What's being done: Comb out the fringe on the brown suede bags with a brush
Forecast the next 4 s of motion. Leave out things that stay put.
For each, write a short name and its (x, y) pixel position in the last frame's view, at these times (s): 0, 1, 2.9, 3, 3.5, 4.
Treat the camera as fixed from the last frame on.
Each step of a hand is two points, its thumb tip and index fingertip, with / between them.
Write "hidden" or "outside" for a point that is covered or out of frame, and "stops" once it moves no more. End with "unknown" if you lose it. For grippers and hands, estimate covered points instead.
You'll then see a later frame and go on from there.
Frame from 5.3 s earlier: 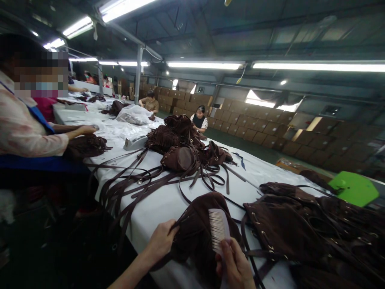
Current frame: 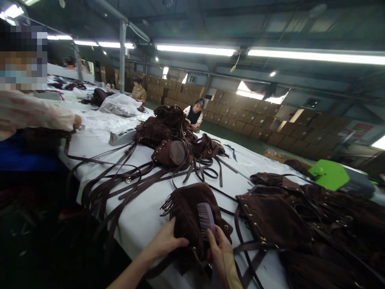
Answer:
lilac plastic comb: (207, 223) (204, 221) hidden hidden (213, 239) (196, 223)
brown suede fringed bag: (192, 218) (187, 222) (189, 213) stops
left hand: (187, 242)/(186, 220) (168, 235)/(166, 241) (190, 198)/(190, 203) (180, 201)/(179, 198) (175, 212)/(176, 222) (182, 214)/(172, 217)

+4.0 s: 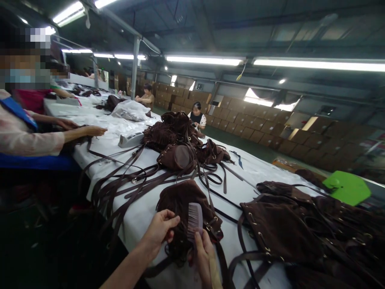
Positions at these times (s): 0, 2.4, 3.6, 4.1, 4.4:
lilac plastic comb: (196, 225) (205, 238) hidden hidden (212, 236)
brown suede fringed bag: (186, 215) (179, 217) (186, 215) (189, 222) (188, 225)
left hand: (182, 214)/(173, 218) (185, 203)/(176, 211) (192, 214)/(195, 217) (165, 195)/(167, 187) (178, 199)/(180, 198)
right hand: (195, 228)/(191, 231) (208, 249)/(212, 235) unknown

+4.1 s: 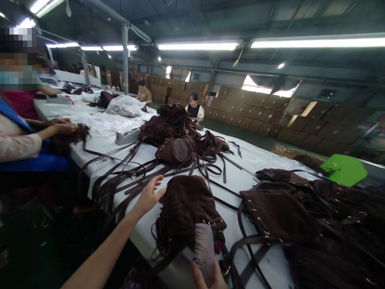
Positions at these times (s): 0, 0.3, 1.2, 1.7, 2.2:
lilac plastic comb: hidden (213, 224) (208, 211) (229, 204) (171, 212)
brown suede fringed bag: (189, 213) (189, 215) (190, 222) (191, 220) (186, 222)
left hand: (165, 188)/(166, 181) (178, 191)/(180, 190) (178, 188)/(177, 190) (172, 217)/(169, 218) (160, 221)/(154, 238)

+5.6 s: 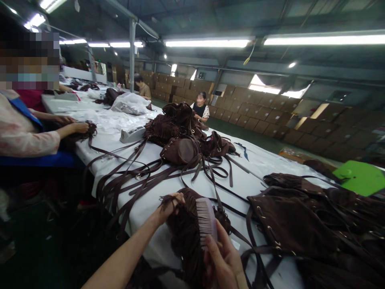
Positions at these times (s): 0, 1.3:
right hand: (204, 238)/(208, 223) (194, 235)/(210, 214)

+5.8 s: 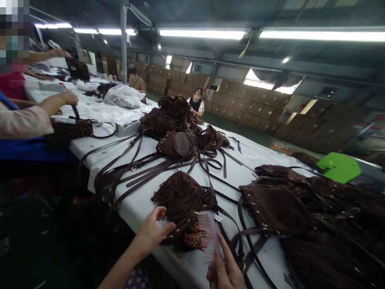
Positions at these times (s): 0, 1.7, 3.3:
left hand: (168, 222)/(161, 209) (192, 201)/(193, 203) (170, 189)/(163, 179)
right hand: (216, 246)/(218, 235) (180, 215)/(180, 208) unknown

